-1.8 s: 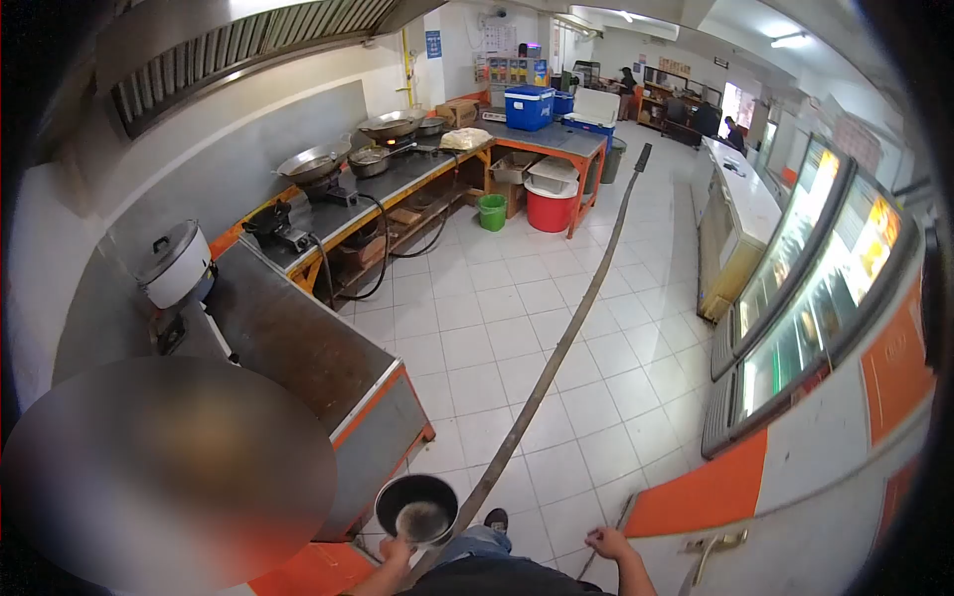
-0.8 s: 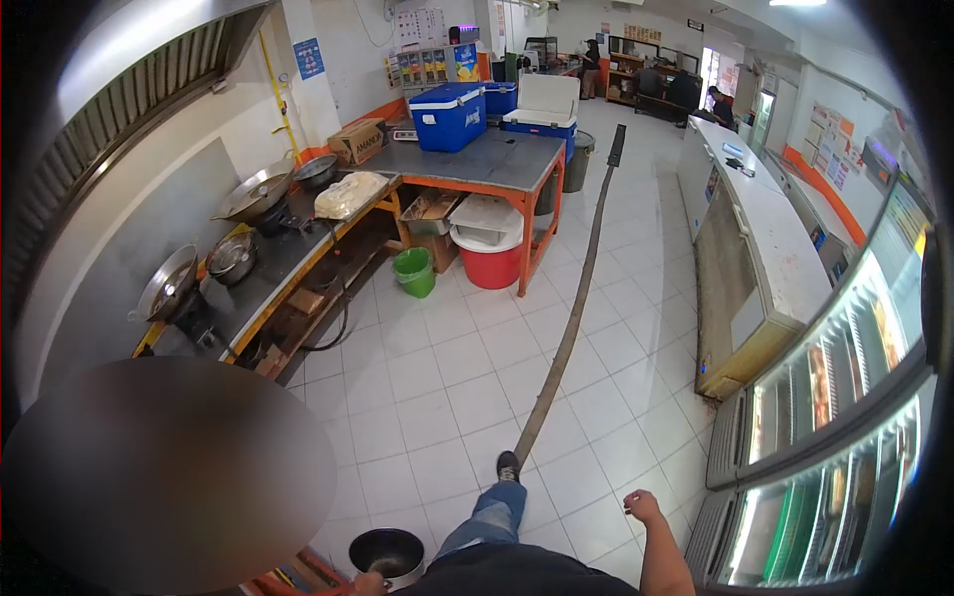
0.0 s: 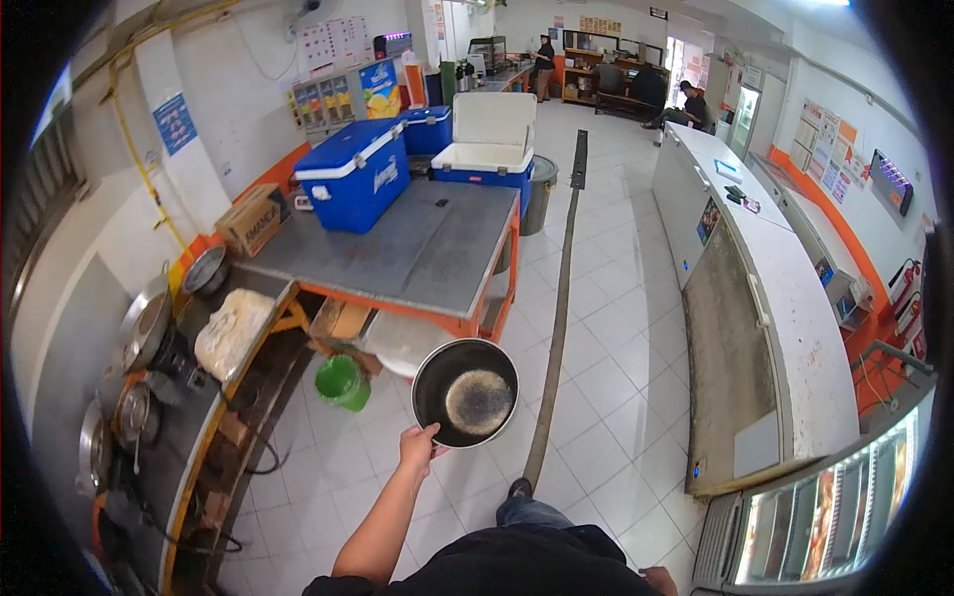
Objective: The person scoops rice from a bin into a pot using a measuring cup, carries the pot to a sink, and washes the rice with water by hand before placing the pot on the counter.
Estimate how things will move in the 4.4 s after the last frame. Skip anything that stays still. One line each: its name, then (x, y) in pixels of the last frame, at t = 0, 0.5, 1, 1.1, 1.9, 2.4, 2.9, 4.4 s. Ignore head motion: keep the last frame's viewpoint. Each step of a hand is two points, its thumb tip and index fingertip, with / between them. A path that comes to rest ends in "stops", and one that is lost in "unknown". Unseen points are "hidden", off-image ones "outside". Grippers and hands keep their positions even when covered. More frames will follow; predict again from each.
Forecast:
dark metal rice pot: (465, 393) (531, 290) (596, 202) (602, 195) (565, 147) (538, 162) (551, 165) (524, 192)
blue cooler with white interior: (486, 153) (486, 153) (486, 153) (486, 153) (486, 153) (486, 153) (486, 153) (500, 122)
round gray bin lid: (543, 170) (543, 170) (543, 170) (543, 170) (543, 170) (543, 170) (520, 133) (522, 91)
left hand: (439, 424)/(442, 426) (506, 312)/(507, 315) (574, 204)/(570, 211) (581, 198)/(574, 204) (557, 156)/(549, 158) (543, 159)/(535, 165) (569, 157)/(568, 162) (539, 189)/(533, 194)
right hand: (641, 572)/(638, 570) (567, 273)/(566, 275) (621, 210)/(611, 216) (622, 200)/(614, 204) (577, 137)/(571, 144) (559, 159)/(561, 164) (535, 122)/(535, 126) (524, 89)/(513, 94)

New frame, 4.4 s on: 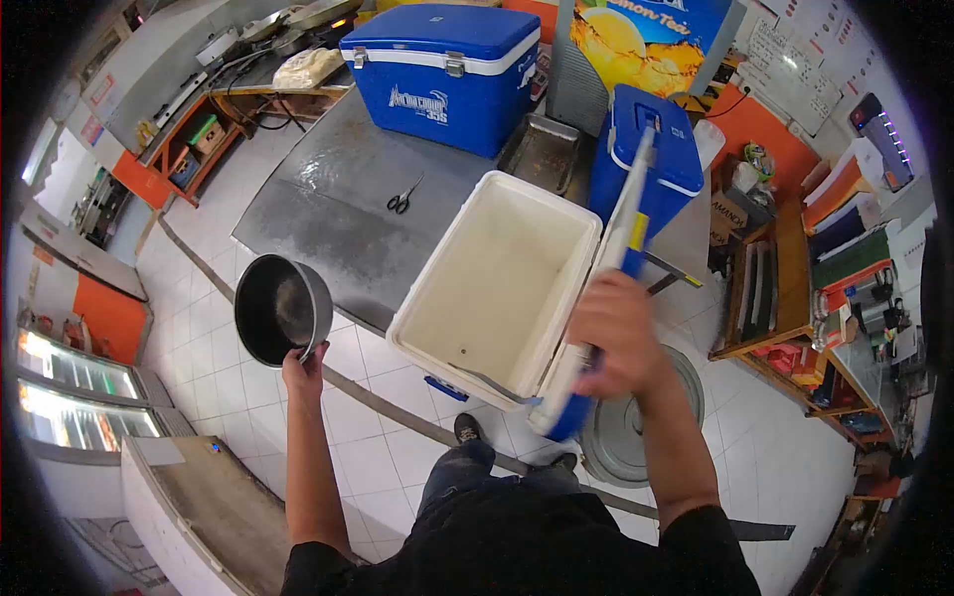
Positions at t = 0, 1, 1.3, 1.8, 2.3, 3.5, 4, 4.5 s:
dark metal rice pot: (283, 310) (330, 241) stops
blue cooler with white interior: (514, 298) (482, 277) (482, 280) (490, 280) (518, 344) (688, 431) stops
round gray bin lid: (583, 337) (583, 337) (583, 337) (583, 337) (583, 337) (583, 337) (535, 320) (553, 252)
left hand: (300, 348)/(312, 341) (330, 282)/(320, 297) (396, 357)/(442, 385) (416, 363)/(449, 381) (405, 384)/(420, 408) (620, 420)/(600, 421) (493, 365)/(488, 368) (517, 228)/(493, 208)
right hand: (565, 392)/(587, 343) (420, 252)/(428, 236) (526, 177)/(546, 182) (527, 172)/(550, 186) (606, 261)/(630, 280) (778, 400)/(777, 415) (554, 371)/(564, 354) (546, 393)/(561, 405)

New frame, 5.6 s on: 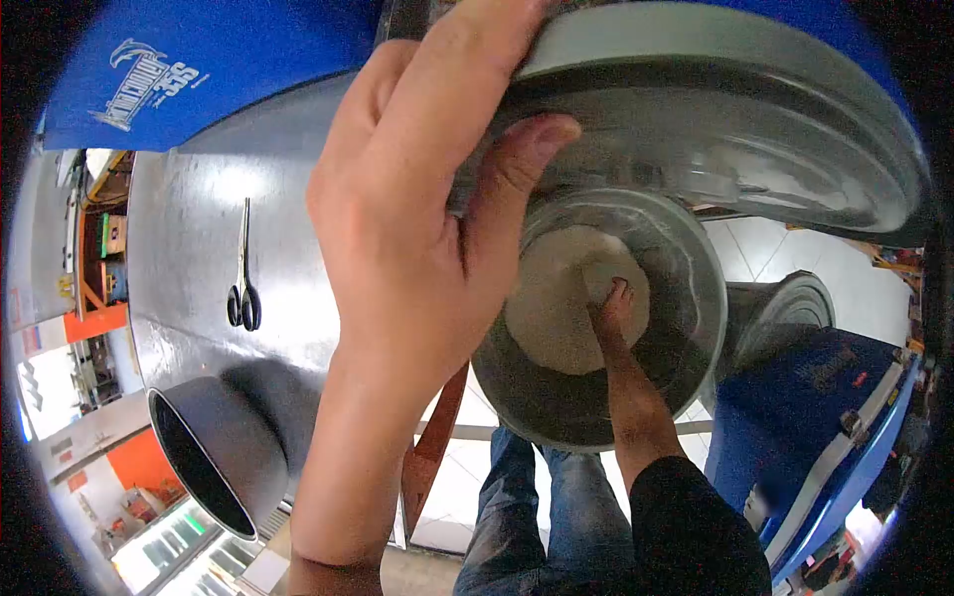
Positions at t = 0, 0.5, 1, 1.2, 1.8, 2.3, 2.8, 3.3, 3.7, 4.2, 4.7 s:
translucent plastic measuring cup: (604, 283) (531, 322) (591, 374) (626, 412) outside (171, 521) (167, 484) outside (610, 311) (609, 338) (607, 372)
round gray bin lid: (686, 127) (689, 234) (754, 219) (791, 255) outside outside outside outside (794, 184) (697, 119) hidden
left hand: (522, 145)/(464, 18) (502, 217)/(486, 122) (561, 300)/(539, 180) (594, 327)/(568, 195) (455, 402)/(467, 312) (570, 521)/(549, 453) (570, 544)/(539, 491) (562, 537)/(539, 421) (695, 260)/(547, 98) (654, 110)/(545, 74) (693, 159)/(580, 90)
right hand: (593, 297)/(616, 280) (558, 319)/(559, 309) (635, 402)/(633, 375) (668, 455)/(668, 420) outside unknown

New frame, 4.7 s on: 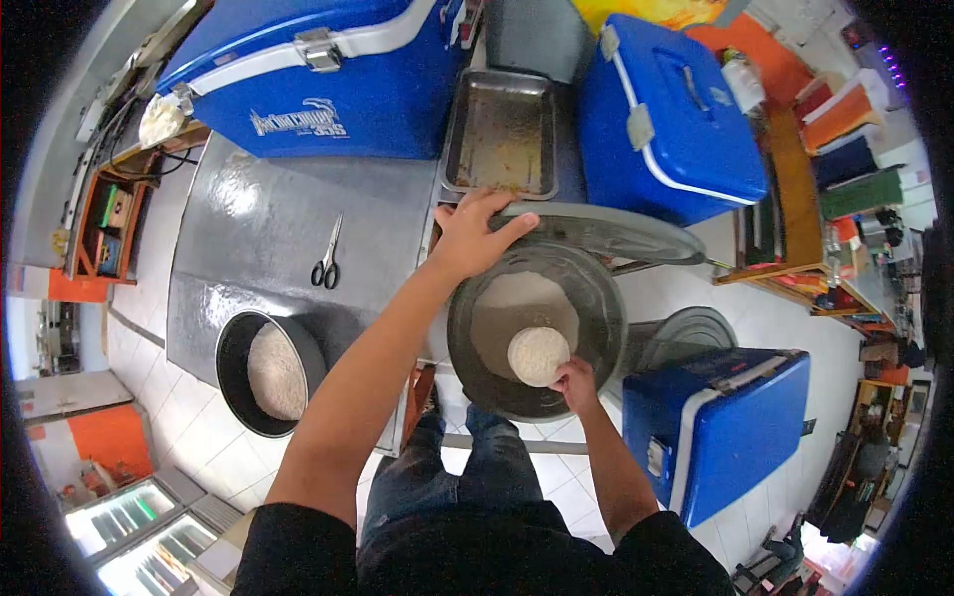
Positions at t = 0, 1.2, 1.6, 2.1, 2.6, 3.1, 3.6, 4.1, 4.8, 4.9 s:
translucent plastic measuring cup: (538, 356) (232, 370) (239, 361) (232, 364) (270, 358) (477, 427) hidden hidden hidden hidden
round gray bin lid: (596, 232) (542, 331) (544, 332) (538, 333) (543, 331) (552, 307) (535, 339) (539, 336) stops
left hand: (531, 223)/(516, 206) (493, 413)/(497, 386) (494, 417)/(498, 389) (493, 420)/(496, 391) (491, 416)/(494, 386) (489, 376)/(494, 343) (497, 454)/(505, 431) (600, 382)/(594, 347) (479, 346)/(453, 346) (463, 333)/(457, 347)
right hand: (559, 371)/(555, 356) (233, 421)/(193, 383) (228, 413)/(209, 363) (232, 417)/(195, 380) (250, 400)/(269, 364) (553, 446)/(560, 433) (601, 455)/(612, 438) (755, 460)/(766, 483) (754, 457)/(766, 473) (754, 457)/(766, 474)

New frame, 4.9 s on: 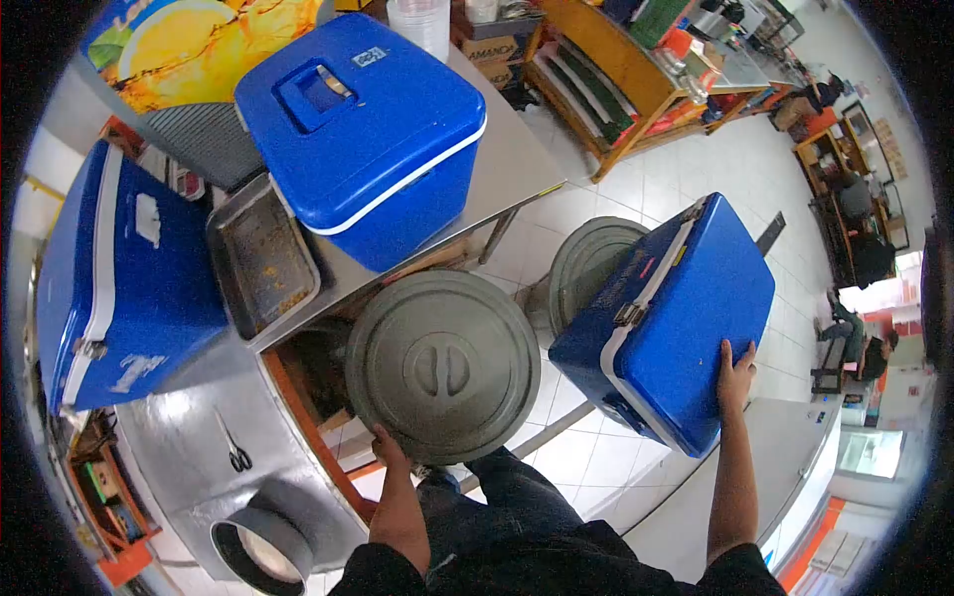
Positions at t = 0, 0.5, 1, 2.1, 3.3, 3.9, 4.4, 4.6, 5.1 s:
blue cooler with white interior: (671, 325) (672, 322) (674, 318) (535, 423) (390, 440) (391, 437) (393, 442) (401, 452) (422, 519)
round gray bin lid: (590, 264) (590, 264) (590, 264) (590, 264) (590, 264) (614, 302) (590, 333) stops
round gray bin lid: (443, 367) (434, 371) (479, 355) (479, 355) (479, 355) (479, 355) (479, 355) hidden hidden
gray plastic rice bin: (443, 372) (434, 375) (402, 381) (402, 381) (459, 357) (485, 365) (485, 365) hidden hidden
left hand: (376, 422)/(388, 431) (339, 419)/(363, 431) (359, 381)/(327, 395) (456, 514)/(421, 470) (344, 511)/(318, 508) (330, 501)/(310, 501) (336, 501)/(323, 504) (335, 521)/(320, 517) outside
right hand: (727, 343)/(756, 342) (725, 348)/(755, 345) (731, 344)/(758, 339) (664, 401)/(615, 385) (495, 402)/(496, 407) (558, 347)/(563, 340) (509, 359)/(510, 349) (484, 467)/(484, 401) outside

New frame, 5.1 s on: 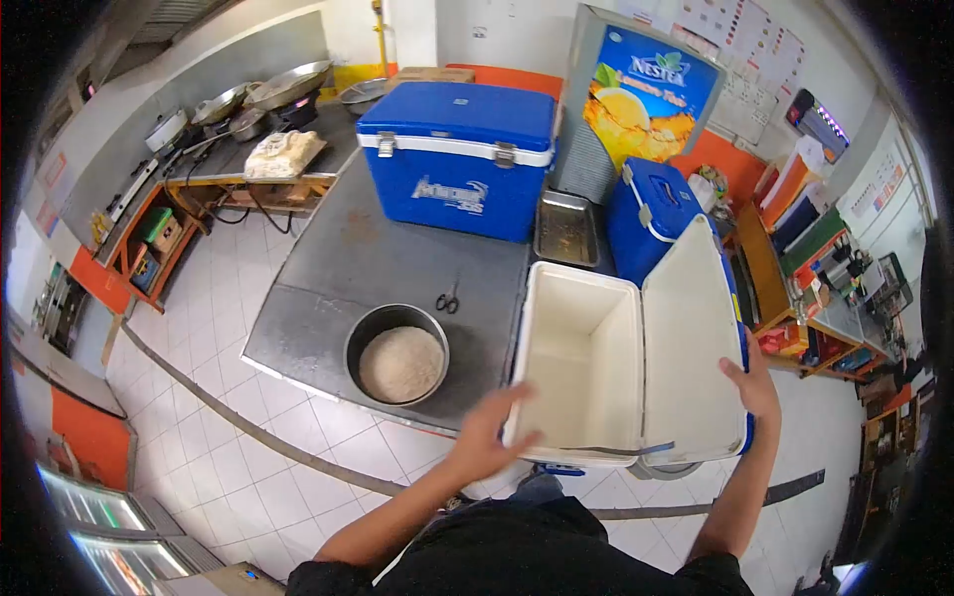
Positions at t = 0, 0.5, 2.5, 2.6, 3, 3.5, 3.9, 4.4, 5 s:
dark metal rice pot: (398, 355) (399, 356) hidden (122, 278) (106, 272) (72, 289) (64, 289) (57, 292) (51, 295)
blue cooler with white interior: (619, 365) (591, 362) hidden hidden hidden hidden hidden hidden hidden
left hand: (534, 432)/(528, 390) (366, 381)/(363, 394) unknown
right hand: (720, 370)/(744, 326) (723, 349)/(760, 323) unknown

